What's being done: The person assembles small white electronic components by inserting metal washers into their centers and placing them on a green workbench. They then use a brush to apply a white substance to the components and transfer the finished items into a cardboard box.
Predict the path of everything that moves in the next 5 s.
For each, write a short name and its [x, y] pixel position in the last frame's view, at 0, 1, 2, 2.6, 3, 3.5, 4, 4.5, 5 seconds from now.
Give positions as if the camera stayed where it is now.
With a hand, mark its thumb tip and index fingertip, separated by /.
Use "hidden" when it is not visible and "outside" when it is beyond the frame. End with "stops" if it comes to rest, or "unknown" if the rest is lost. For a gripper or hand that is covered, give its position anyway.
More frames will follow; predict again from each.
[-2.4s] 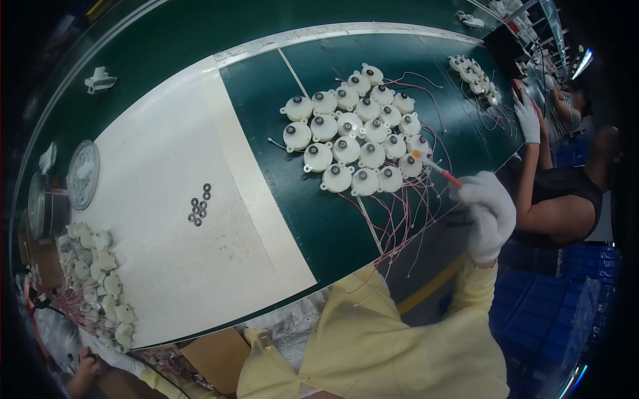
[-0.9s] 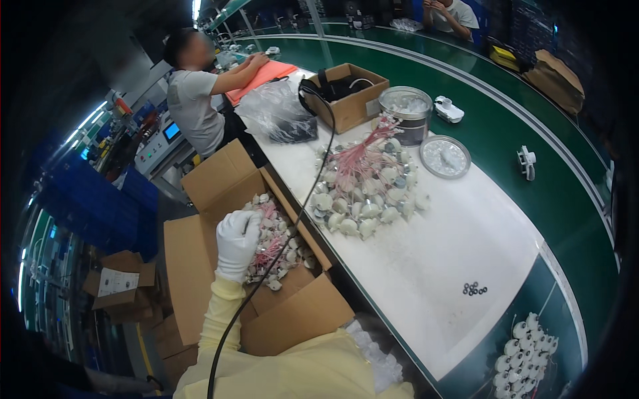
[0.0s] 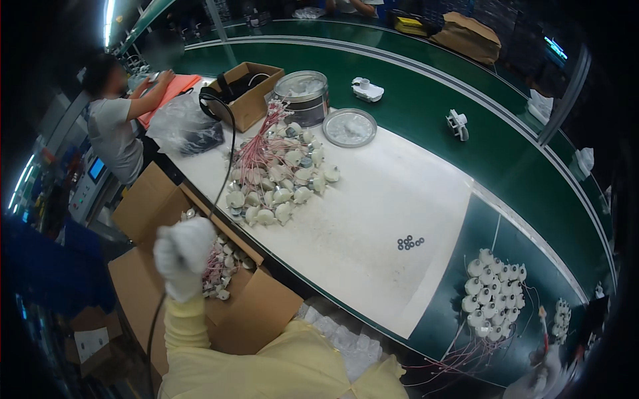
red-handled brush: [544, 325] [370, 127] [377, 121] [546, 121] [562, 275] [545, 288] [532, 307] [530, 281] [528, 280]
left hand: [160, 227]/[189, 265] [299, 287]/[295, 288] [274, 276]/[280, 291] [271, 234]/[268, 271] [240, 255]/[251, 294] [277, 238]/[281, 268] [268, 245]/[272, 269] [269, 250]/[270, 273] [272, 251]/[272, 275]
right hand: [555, 359]/[553, 348] [382, 111]/[381, 119] [389, 110]/[388, 114] [584, 150]/[569, 133] [595, 272]/[585, 272] [577, 283]/[560, 283] [573, 306]/[550, 317] [549, 296]/[538, 300] [549, 289]/[536, 296]

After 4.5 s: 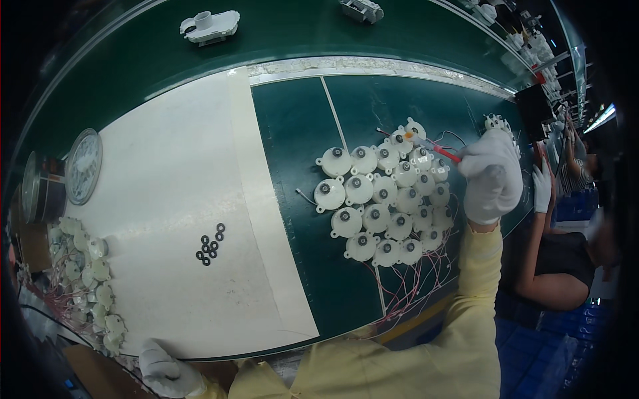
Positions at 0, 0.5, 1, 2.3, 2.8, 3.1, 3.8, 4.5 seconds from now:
red-handled brush: [437, 149] [430, 146] [429, 148] [440, 175] [443, 184] [438, 176] [454, 185] [468, 183]
left hand: [143, 373]/[169, 375] [146, 370]/[172, 374] [148, 370]/[170, 371] [149, 368]/[174, 370] [149, 366]/[174, 370] [146, 365]/[174, 368] [144, 361]/[172, 366] [143, 356]/[171, 362]
right hand: [491, 166]/[468, 166] [482, 149]/[460, 159] [478, 143]/[460, 158] [486, 184]/[471, 187] [481, 183]/[474, 193] [481, 177]/[471, 188] [500, 193]/[482, 196] [520, 190]/[491, 195]

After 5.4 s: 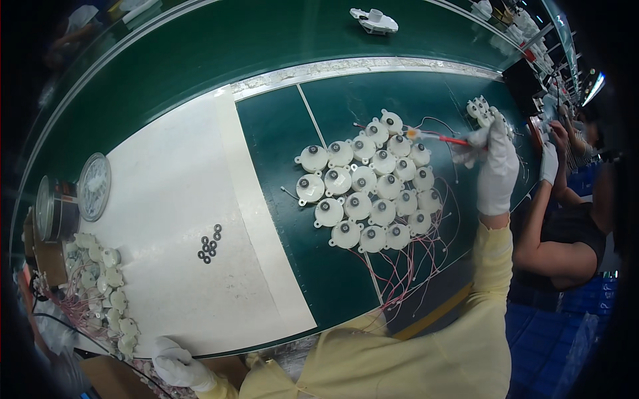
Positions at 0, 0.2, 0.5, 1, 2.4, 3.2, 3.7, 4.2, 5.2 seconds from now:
red-handled brush: [442, 138] [422, 119] [419, 124] [421, 125] [449, 151] [455, 161] [449, 180] [448, 181] [457, 202]
right hand: [496, 123]/[470, 138] [471, 97]/[450, 117] [465, 102]/[447, 121] [464, 103]/[447, 122] [495, 133]/[473, 149] [499, 148]/[475, 162] [495, 169]/[472, 182] [499, 171]/[475, 185] [506, 193]/[481, 206]

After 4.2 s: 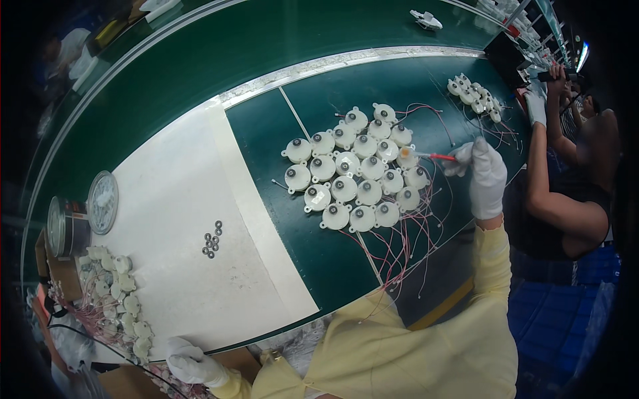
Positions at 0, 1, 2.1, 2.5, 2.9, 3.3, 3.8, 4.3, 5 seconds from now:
red-handled brush: [432, 156] [446, 176] [295, 294] [155, 322] [89, 205] [92, 219] [97, 235] stops
cluster of white components with washers: [356, 171] [356, 171] [356, 171] [356, 171] [356, 171] [356, 171] [356, 171] [372, 155] [446, 100]
left hand: [168, 355]/[195, 358] [169, 355]/[196, 358] [329, 334]/[332, 298] [171, 310]/[220, 320] [97, 207]/[87, 215] [108, 212]/[84, 200] [264, 218]/[243, 159] [323, 204]/[292, 124] [411, 135]/[380, 100]
right hand: [483, 140]/[463, 158] [495, 161]/[473, 178] [322, 341]/[320, 316] [296, 352]/[282, 323] [290, 306]/[278, 276] [284, 317]/[269, 303] [279, 302]/[271, 277] [329, 257]/[325, 223] [461, 190]/[456, 162]

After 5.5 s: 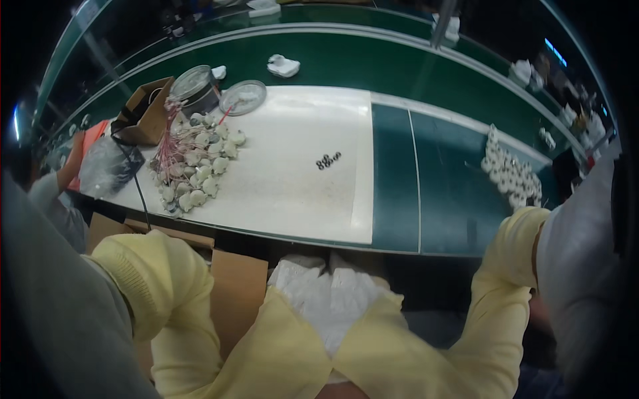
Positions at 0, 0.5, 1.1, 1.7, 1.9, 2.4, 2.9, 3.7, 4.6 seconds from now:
left hand: [306, 198]/[296, 62] [203, 198]/[158, 121] [178, 140]/[160, 112] [187, 120]/[185, 120] [188, 122]/[187, 122] [171, 108]/[168, 115] [154, 129]/[153, 135] [158, 118]/[156, 124] [395, 201]/[394, 181]
right hand: [571, 186]/[586, 91] [409, 95]/[414, 0] [231, 41]/outside [391, 226]/[396, 205] [394, 251]/[399, 227] [396, 251]/[391, 232] [395, 251]/[392, 232] [389, 252]/[384, 250] [431, 218]/[407, 191]

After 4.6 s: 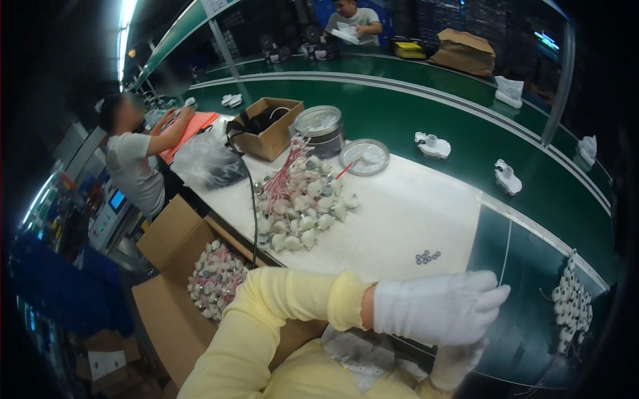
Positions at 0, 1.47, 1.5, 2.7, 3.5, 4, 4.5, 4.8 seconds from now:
left hand: [467, 329]/[475, 310] [286, 195]/[284, 189] [286, 195]/[283, 189] [285, 196]/[281, 190] [287, 193]/[281, 192] [288, 193]/[283, 192] [296, 200]/[292, 195] [293, 198]/[287, 188]
right hand: [487, 342]/[478, 309] [293, 181]/[300, 180] [294, 183]/[299, 182] [291, 185]/[296, 185] [304, 185]/[306, 184] [296, 185]/[297, 186] [278, 100]/[283, 102] [276, 146]/[286, 141]

